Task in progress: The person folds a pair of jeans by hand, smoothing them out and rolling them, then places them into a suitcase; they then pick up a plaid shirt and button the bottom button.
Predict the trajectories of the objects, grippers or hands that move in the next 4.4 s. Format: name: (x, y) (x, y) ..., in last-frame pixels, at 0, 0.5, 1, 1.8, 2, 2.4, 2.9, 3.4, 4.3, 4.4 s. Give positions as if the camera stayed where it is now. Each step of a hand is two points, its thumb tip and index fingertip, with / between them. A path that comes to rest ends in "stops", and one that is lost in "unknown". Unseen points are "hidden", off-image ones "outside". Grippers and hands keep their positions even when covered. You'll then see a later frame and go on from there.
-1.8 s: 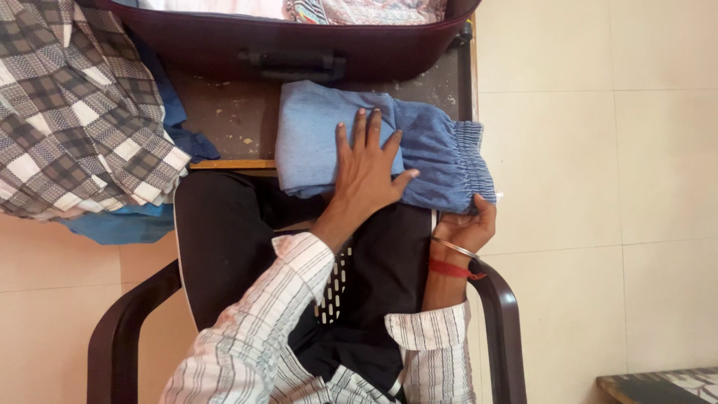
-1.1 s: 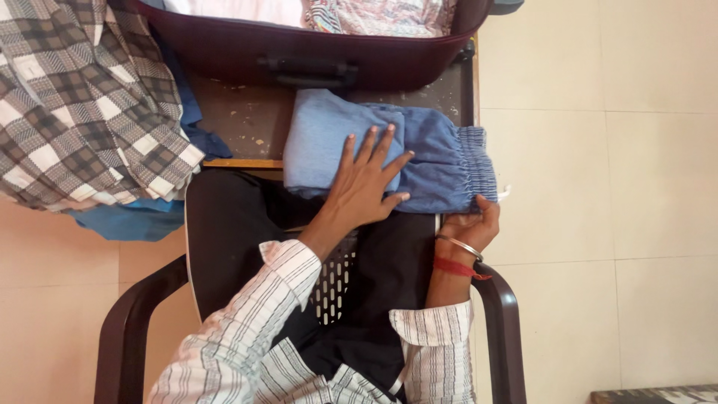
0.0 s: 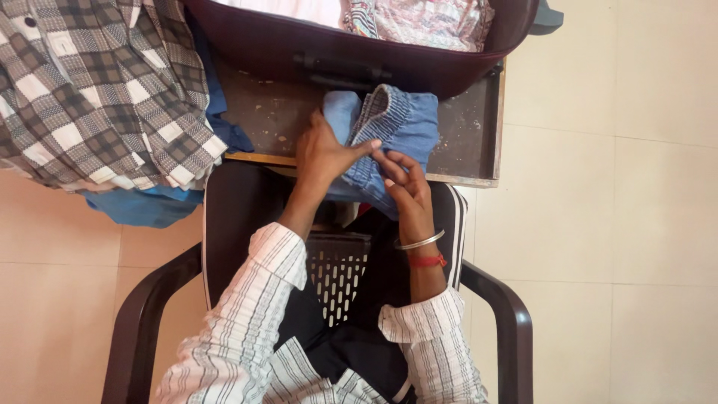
blue denim jeans: (381, 141) (391, 148) (385, 148) (360, 164) (355, 179) (350, 198) (350, 198) (353, 197) (344, 205) (341, 210)
left hand: (378, 146)/(318, 116) (369, 157)/(350, 132) (372, 170)/(343, 130) (381, 267)/(396, 224) (375, 227)/(376, 193) (333, 170)/(344, 149) (326, 177)/(343, 151) (325, 177)/(342, 149) (329, 207)/(309, 159) (327, 211)/(306, 164)
right hand: (391, 183)/(391, 155) (428, 169)/(404, 167) (428, 168)/(405, 167) (424, 178)/(411, 176) (407, 198)/(415, 182) (342, 193)/(365, 146) (373, 212)/(396, 188) (341, 214)/(385, 179) (364, 211)/(373, 196) (365, 216)/(370, 198)

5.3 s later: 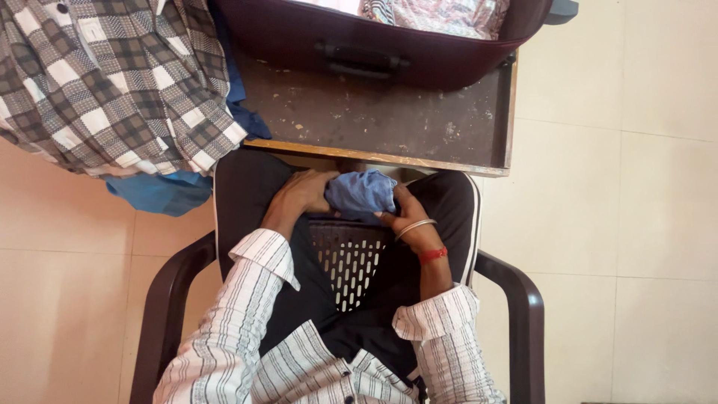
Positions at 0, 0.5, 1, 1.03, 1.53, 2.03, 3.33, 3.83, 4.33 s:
blue denim jeans: (360, 193) (380, 168) (362, 141) (364, 140) (365, 132) (353, 131) outside outside outside
left hand: (337, 219)/(338, 174) (352, 186)/(346, 147) (332, 120)/(309, 96) (331, 123)/(309, 98) (344, 137)/(323, 110) (321, 103)/(305, 105) unknown
right hand: (375, 215)/(381, 186) (421, 179)/(422, 162) (404, 124)/(414, 135) (405, 124)/(416, 130) (384, 137)/(424, 100) (391, 134)/(414, 108) outside outside outside

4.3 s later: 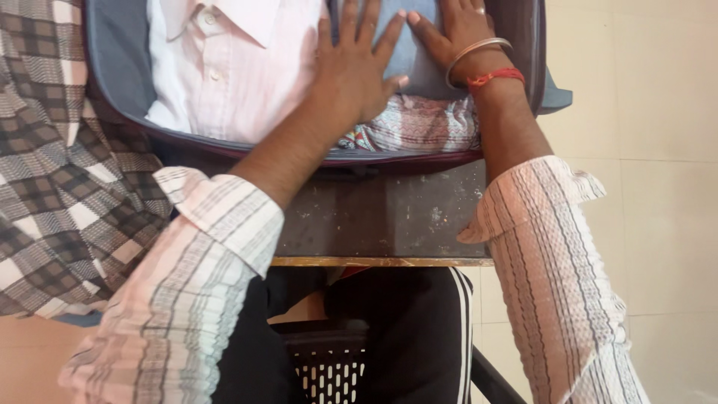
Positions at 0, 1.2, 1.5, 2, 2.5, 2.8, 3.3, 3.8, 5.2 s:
blue denim jeans: (411, 45) (371, 80) stops
grey and white plaid shirt: (67, 180) (67, 180) (67, 180) (67, 180) (22, 201) (11, 210) outside (206, 363) (239, 343)
left hand: (403, 73)/(398, 7) outside/(287, 368) (212, 370)/(195, 318) (87, 311)/(17, 298) (75, 305)/(35, 292) (41, 317)/(12, 306) outside outside outside/(258, 383)
right hand: (411, 19)/outside outside outside outside outside outside outside outside/(328, 373) outside

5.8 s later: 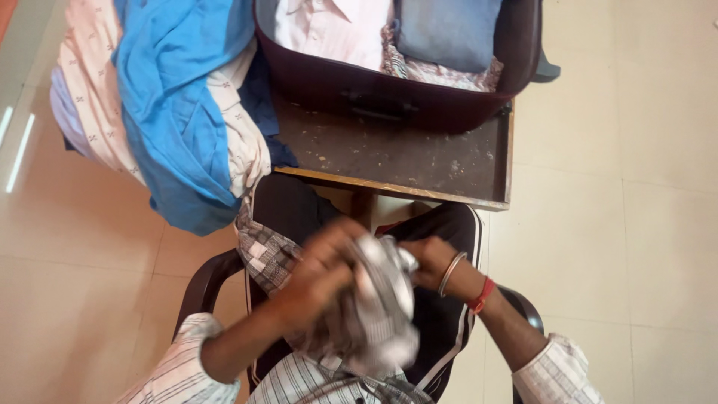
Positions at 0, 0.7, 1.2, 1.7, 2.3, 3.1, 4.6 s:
grey and white plaid shirt: (353, 301) (401, 276) (371, 252) (351, 249) (363, 239) (367, 266) (386, 95)
left hand: (347, 271)/(359, 251) (369, 285)/(371, 221) (340, 224)/(351, 221) (295, 187)/(317, 191) (319, 224)/(328, 205) (255, 237)/(279, 216) (281, 149)/(258, 129)
right hand: (401, 277)/(392, 254) (463, 229)/(426, 240) (439, 221)/(442, 214) (415, 252)/(413, 234) (473, 219)/(476, 200) (462, 307)/(445, 291) (413, 192)/(431, 198)

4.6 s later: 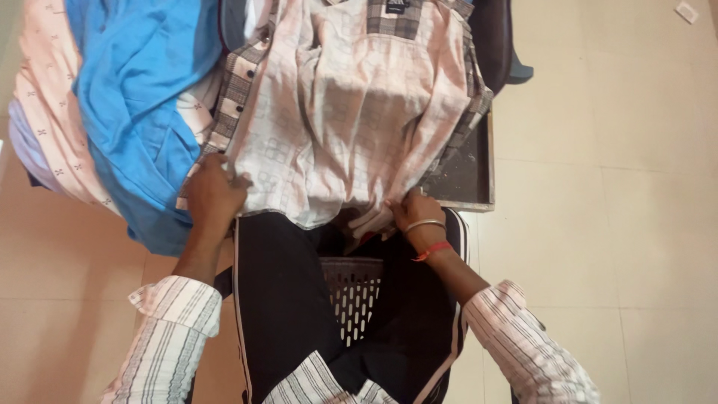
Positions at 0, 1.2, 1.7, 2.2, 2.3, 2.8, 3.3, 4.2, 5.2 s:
grey and white plaid shirt: (348, 112) (359, 145) (354, 145) (354, 148) (352, 147) (352, 147) (352, 144) (343, 155) (343, 152)
left hand: (249, 177)/(224, 160) (314, 232)/(317, 218) (353, 272)/(359, 256) (355, 260)/(356, 250) (360, 261)/(360, 254) (374, 264)/(359, 259) (365, 252)/(362, 253) (350, 247)/(349, 245) (359, 261)/(362, 254)
right hand: (388, 203)/(408, 206) (422, 230)/(422, 242) (398, 263)/(407, 254) (399, 252)/(382, 250) (392, 255)/(376, 252) (373, 280)/(364, 264) (372, 266)/(368, 259) (373, 243)/(376, 236) (366, 236)/(374, 231)

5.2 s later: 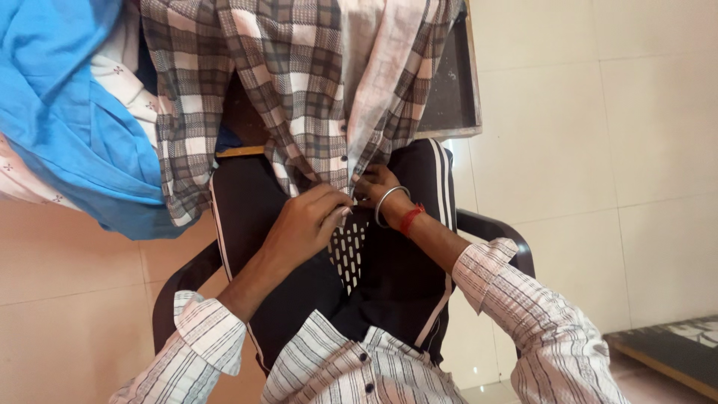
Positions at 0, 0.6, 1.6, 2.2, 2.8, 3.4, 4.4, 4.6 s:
grey and white plaid shirt: (314, 79) (319, 74) (306, 110) stops
left hand: (346, 210)/(349, 202) (328, 211)/(334, 199) (334, 219)/(335, 208) (330, 217)/(334, 207) (326, 215)/(329, 205) (329, 219)/(330, 216) (332, 220)/(323, 209) (345, 235)/(338, 230)
right hand: (354, 177)/(363, 170) (357, 164)/(361, 164) (344, 219)/(353, 217) (347, 219)/(345, 219) (344, 219)/(333, 214) (340, 221)/(346, 220) (343, 226)/(346, 225) (348, 215)/(351, 201)

